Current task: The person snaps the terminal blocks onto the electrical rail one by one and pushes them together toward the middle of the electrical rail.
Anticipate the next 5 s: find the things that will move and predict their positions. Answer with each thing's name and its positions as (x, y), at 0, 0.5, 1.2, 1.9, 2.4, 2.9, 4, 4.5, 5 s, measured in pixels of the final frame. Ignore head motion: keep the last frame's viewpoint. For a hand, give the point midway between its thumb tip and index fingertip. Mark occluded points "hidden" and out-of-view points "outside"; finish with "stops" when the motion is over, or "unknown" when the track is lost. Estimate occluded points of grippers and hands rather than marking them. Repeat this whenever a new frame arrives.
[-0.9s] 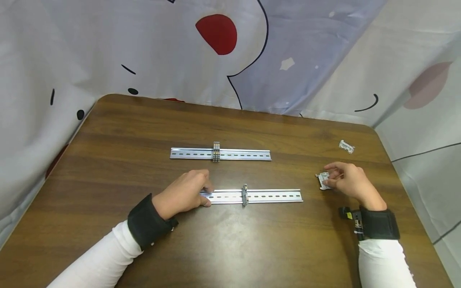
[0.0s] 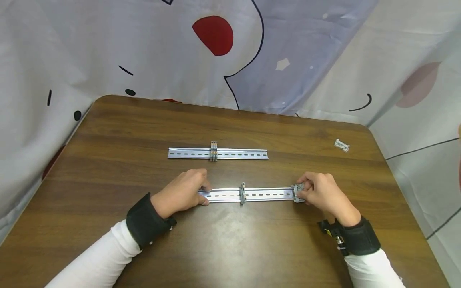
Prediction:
grey terminal block: (298, 193) (294, 191) (297, 194) (277, 193) (243, 193) (238, 193) stops
right hand: (295, 188) (292, 186) (292, 183) (276, 189) (242, 190) (239, 189) (332, 151) (337, 146) (342, 146)

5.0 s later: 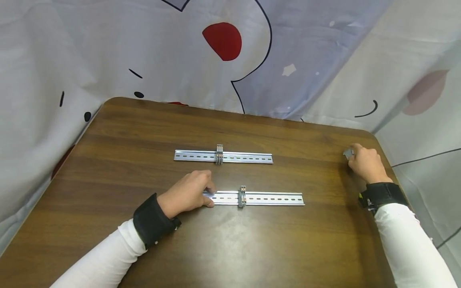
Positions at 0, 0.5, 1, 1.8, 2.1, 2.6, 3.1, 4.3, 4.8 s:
grey terminal block: (349, 153) (333, 170) (320, 190) (308, 198) (302, 197) (300, 196) (301, 197) (287, 197) (260, 197)
right hand: (347, 151) (334, 166) (318, 184) (302, 192) (300, 191) (297, 189) (298, 190) (285, 192) (259, 192)

